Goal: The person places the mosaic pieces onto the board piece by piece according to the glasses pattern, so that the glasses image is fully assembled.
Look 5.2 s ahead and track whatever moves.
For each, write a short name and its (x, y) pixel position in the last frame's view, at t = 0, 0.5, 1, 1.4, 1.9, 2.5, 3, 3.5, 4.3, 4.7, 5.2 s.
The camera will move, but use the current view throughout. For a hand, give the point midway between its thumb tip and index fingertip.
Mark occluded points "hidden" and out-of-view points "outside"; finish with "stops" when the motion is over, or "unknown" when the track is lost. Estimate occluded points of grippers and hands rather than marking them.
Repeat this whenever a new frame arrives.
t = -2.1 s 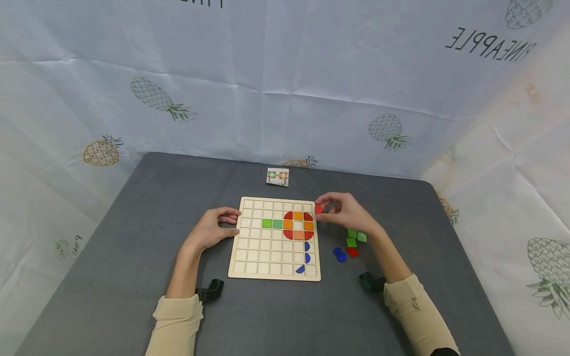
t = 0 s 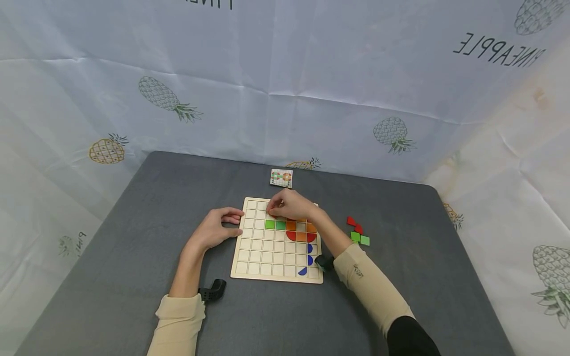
green square tile: (365, 240) (365, 240) (365, 240) (365, 240) (365, 240) (365, 240) (365, 240) (365, 240) (365, 238) (354, 226) (317, 209)
right hand: (267, 214) (269, 215) (273, 214) (291, 214) (323, 213) (350, 220) (360, 227) (364, 236) (367, 241) (356, 231) (317, 214)

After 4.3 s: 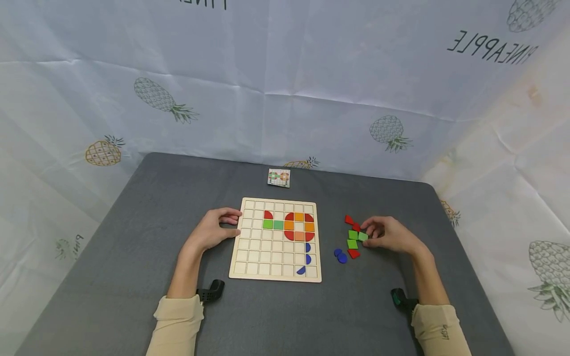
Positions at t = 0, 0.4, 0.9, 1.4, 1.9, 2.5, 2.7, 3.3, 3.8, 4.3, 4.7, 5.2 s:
green square tile: (362, 236) (352, 224) (314, 208) (278, 210) (259, 213) stops
right hand: (365, 240) (353, 230) (315, 213) (278, 214) (257, 216) (254, 217) (255, 218) (268, 216) (299, 206) (340, 212) (350, 222) (349, 223)

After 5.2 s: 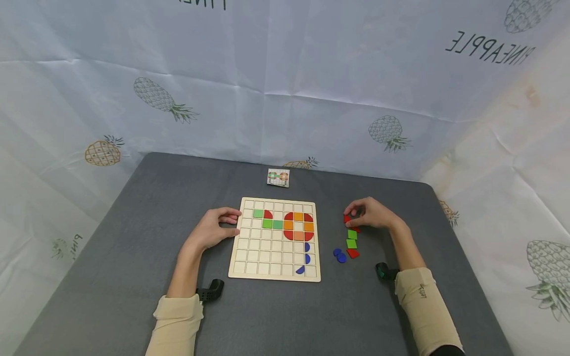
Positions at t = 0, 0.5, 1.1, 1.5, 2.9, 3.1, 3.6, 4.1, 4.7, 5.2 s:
red quarter-circle tile: (347, 219) (347, 217) (335, 209) (313, 206) (250, 210) stops
right hand: (348, 223) (347, 221) (334, 214) (311, 209) (247, 214) (245, 215) (246, 212) stops

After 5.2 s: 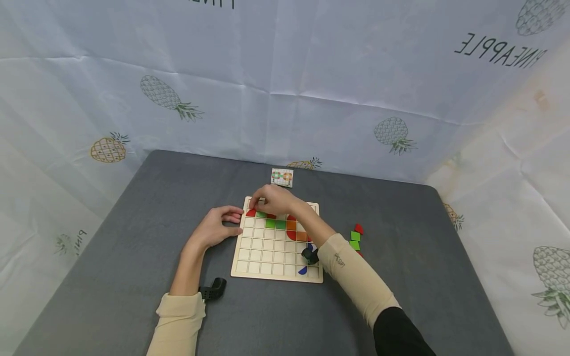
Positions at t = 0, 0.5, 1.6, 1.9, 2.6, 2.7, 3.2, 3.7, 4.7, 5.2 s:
green square tile: (355, 235) (355, 235) (355, 235) (355, 235) (356, 232) (354, 230) (333, 225) (302, 221) (253, 220) (249, 222)
right hand: (251, 209) (270, 208) (348, 235) (356, 239) (356, 236) (354, 235) (333, 228) (300, 225) (249, 224) (245, 225)

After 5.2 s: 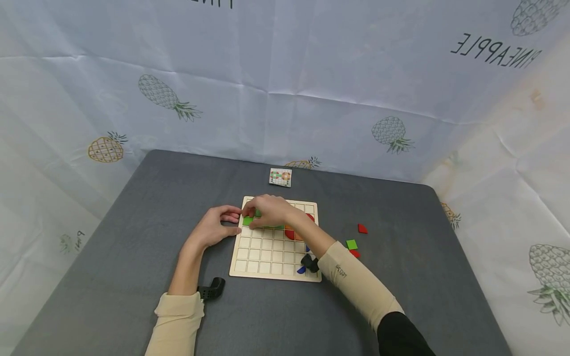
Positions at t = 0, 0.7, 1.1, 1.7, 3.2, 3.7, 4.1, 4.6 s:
red quarter-circle tile: (362, 228) (362, 228) hidden hidden (362, 225) (360, 220) (357, 217) (347, 210)
right hand: (244, 224) (269, 222) (307, 221) (354, 226) (362, 229) (360, 224) (357, 221) (345, 215)

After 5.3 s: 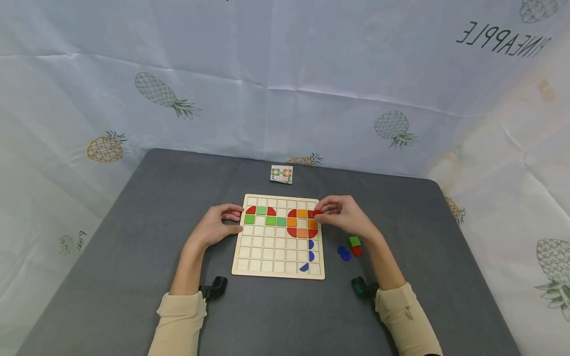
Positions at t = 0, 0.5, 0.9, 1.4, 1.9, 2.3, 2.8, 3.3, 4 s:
red quarter-circle tile: (318, 213) (285, 213) (269, 215) (258, 212) (254, 211) (252, 213) (251, 211) (250, 212) (248, 227)
right hand: (316, 217) (284, 219) (266, 219) (255, 217) (252, 217) (251, 216) (252, 209) (248, 215) (246, 232)

